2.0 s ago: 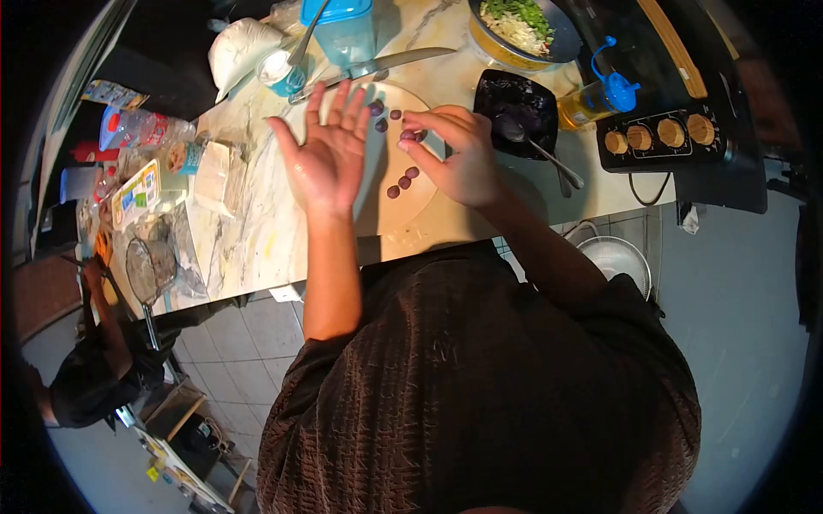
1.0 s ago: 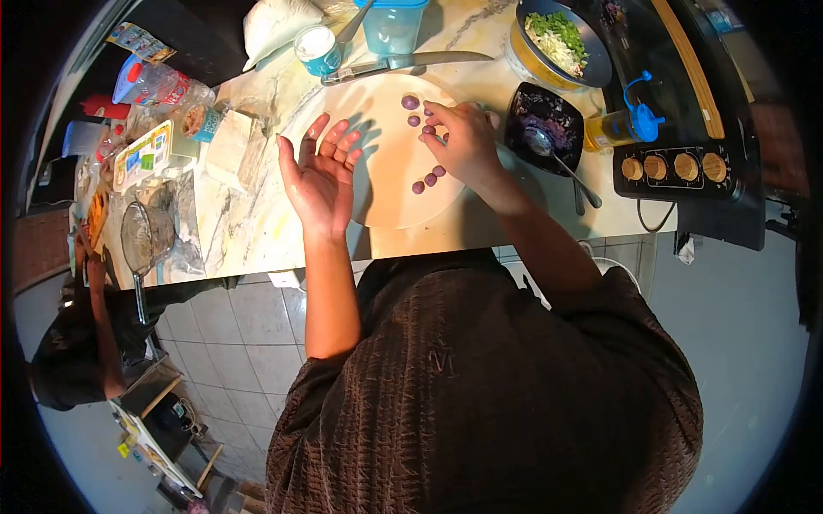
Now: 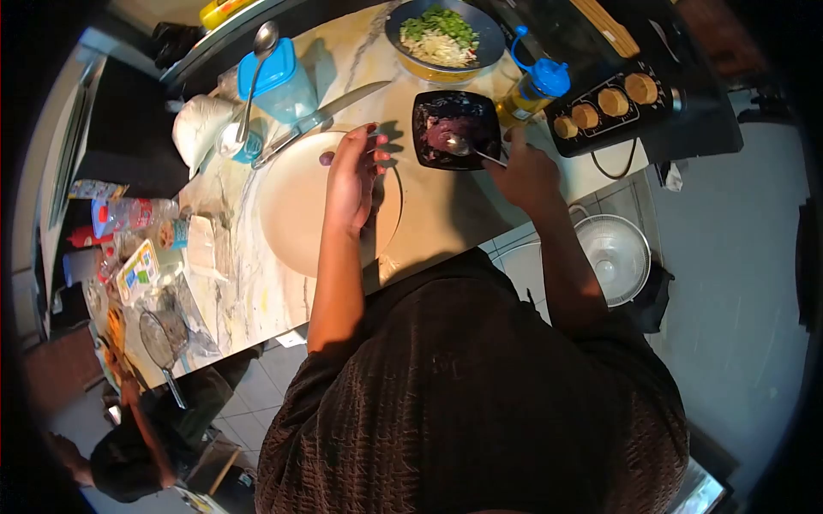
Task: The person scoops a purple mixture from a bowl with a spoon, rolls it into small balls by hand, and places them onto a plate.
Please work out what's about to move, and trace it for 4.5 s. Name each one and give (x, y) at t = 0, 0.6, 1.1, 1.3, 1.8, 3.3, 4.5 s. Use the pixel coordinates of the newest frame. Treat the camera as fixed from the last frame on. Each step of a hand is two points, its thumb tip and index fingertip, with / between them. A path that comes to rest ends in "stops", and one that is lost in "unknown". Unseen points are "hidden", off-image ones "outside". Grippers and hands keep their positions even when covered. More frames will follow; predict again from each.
metal spoon: (481, 154) (485, 142) (475, 144) (472, 145) (469, 159) (492, 144) (500, 141)
left hand: (357, 131)/(374, 127) (401, 125)/(404, 125) (408, 130)/(407, 130) (414, 131)/(409, 131) (420, 141)/(410, 137) (451, 145)/(434, 128) (437, 136)/(424, 125)
right hand: (488, 164)/(511, 138) (499, 151)/(499, 153) (482, 170)/(482, 168) (487, 162)/(482, 161) (486, 159)/(483, 161) (514, 151)/(509, 144) (522, 154)/(518, 147)

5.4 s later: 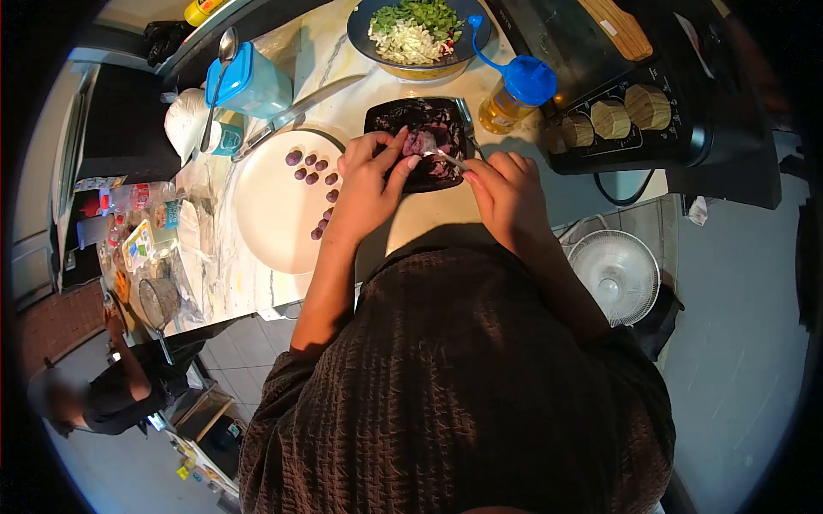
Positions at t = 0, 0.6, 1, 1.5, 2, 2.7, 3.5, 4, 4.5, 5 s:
metal spoon: (450, 158) (447, 160) (449, 161) (449, 164) (452, 164) (452, 172) (445, 176) hidden hidden hidden
small purple ball: (409, 144) (407, 147) (400, 141) (383, 139) (390, 140) (387, 140) (363, 135) (409, 148) (404, 142) (407, 140)
left hand: (413, 162)/(407, 135) (417, 158)/(406, 138) (405, 145)/(399, 132) (398, 142)/(387, 127) (404, 148)/(389, 131) (400, 140)/(386, 127) (345, 129)/(358, 122) (391, 134)/(404, 130) (396, 137)/(414, 139) (380, 133)/(411, 138)
right hand: (468, 181)/(468, 167) (466, 185)/(465, 165) (468, 184)/(467, 168) (468, 187)/(466, 171) (472, 187)/(470, 170) (478, 188)/(471, 174) (465, 182)/(464, 160) (401, 166)/(401, 137) (412, 150)/(407, 138) (417, 150)/(415, 125)

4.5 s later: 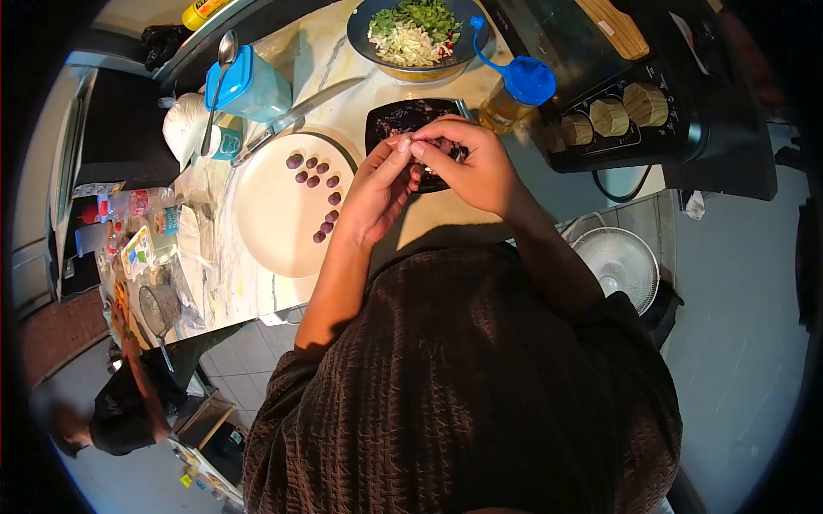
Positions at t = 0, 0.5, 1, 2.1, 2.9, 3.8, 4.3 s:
small purple ball: (408, 143) (410, 141) (397, 161) (401, 150) hidden (393, 155) (393, 164)
left hand: (399, 138)/(417, 140) (383, 134)/(413, 139) (330, 127)/(408, 116) (292, 156)/(392, 107) (295, 154)/(384, 109) (282, 166)/(373, 102) (333, 197)/(353, 96)
right hand: (416, 150)/(410, 139) (421, 150)/(418, 126) (406, 166)/(398, 141) (394, 199)/(404, 120) (374, 229)/(373, 140) (387, 193)/(399, 111) (430, 157)/(389, 110)

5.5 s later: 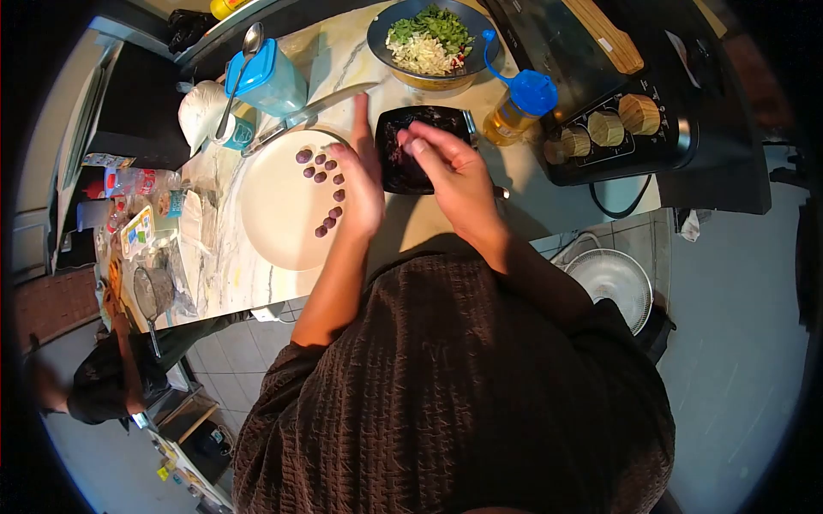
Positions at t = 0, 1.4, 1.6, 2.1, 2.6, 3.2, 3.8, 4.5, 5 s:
small purple ball: (406, 144) (428, 139) (405, 145) (390, 152) (402, 166) (381, 178) (334, 196) (326, 191) (327, 193)
left hand: (330, 145)/(368, 97) (414, 219)/(400, 101) (369, 179)/(379, 94) (315, 151)/(367, 97) (310, 137)/(398, 112) (328, 143)/(417, 120) (271, 176)/(349, 142) (200, 239)/(225, 199) (228, 189)/(257, 164)
right hand: (410, 146)/(401, 130) (452, 136)/(427, 102) (435, 158)/(411, 124) (400, 180)/(395, 131) (403, 179)/(409, 151) (392, 194)/(378, 171) (331, 207)/(324, 185) (320, 199)/(308, 179) (375, 168)/(377, 145)

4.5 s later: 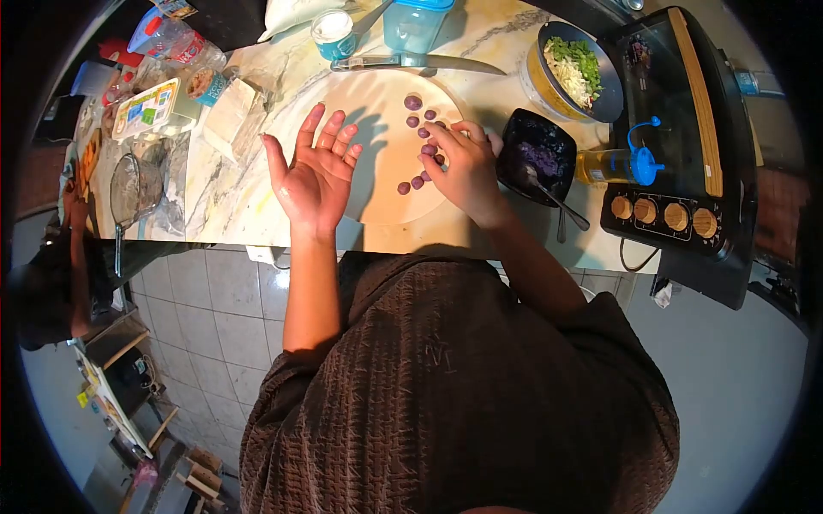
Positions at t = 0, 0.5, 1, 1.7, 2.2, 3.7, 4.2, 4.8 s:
metal spoon: (552, 197) (552, 197) (542, 191) (545, 175) (542, 181) (578, 197) (657, 221) (657, 221)
black square bowl of purple mixture: (536, 155) (536, 155) (536, 155) (541, 159) (547, 159) (573, 161) stops
small purple ball: hidden hidden hidden hidden hidden (533, 137) (550, 154) (529, 159)
left hand: (260, 139)/(321, 105) (335, 95)/(380, 86) (493, 113)/(501, 118) (516, 127)/(517, 132) (498, 111)/(512, 130) (529, 132)/(532, 126) (541, 143)/(538, 145) (505, 104)/(541, 140)
right hand: (425, 156)/(426, 131) (510, 158)/(522, 139) (550, 205)/(568, 195) (548, 207)/(545, 184) (547, 199)/(538, 188) (548, 205)/(559, 200) (544, 169)/(566, 147) (536, 172)/(542, 157)

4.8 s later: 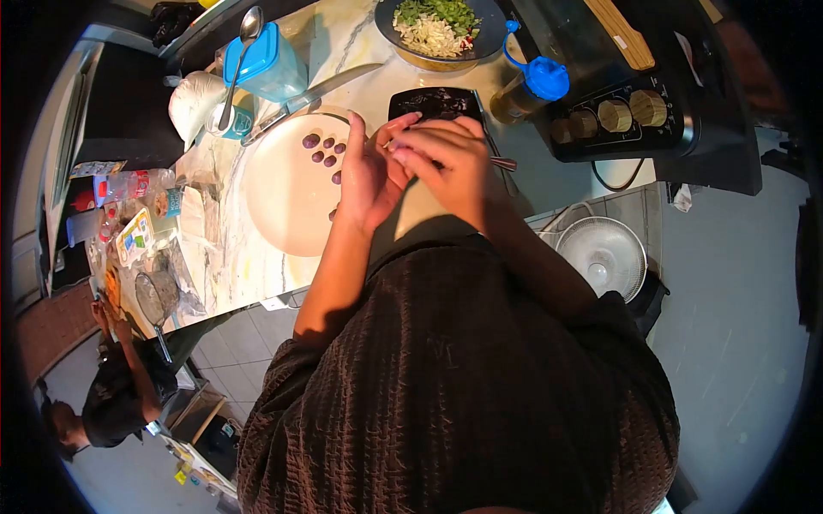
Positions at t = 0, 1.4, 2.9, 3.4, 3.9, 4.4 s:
small purple ball: (396, 148) hidden (406, 144) (388, 175) (390, 158) hidden
left hand: (348, 114)/(414, 118) (312, 124)/(406, 98) (297, 133)/(402, 99) (314, 128)/(398, 96) (307, 131)/(384, 93) (307, 123)/(396, 93)
right hand: (401, 160)/(401, 142) (383, 218)/(374, 151) (409, 172)/(401, 133) (396, 188)/(385, 165) (389, 206)/(381, 142) (383, 233)/(360, 165)

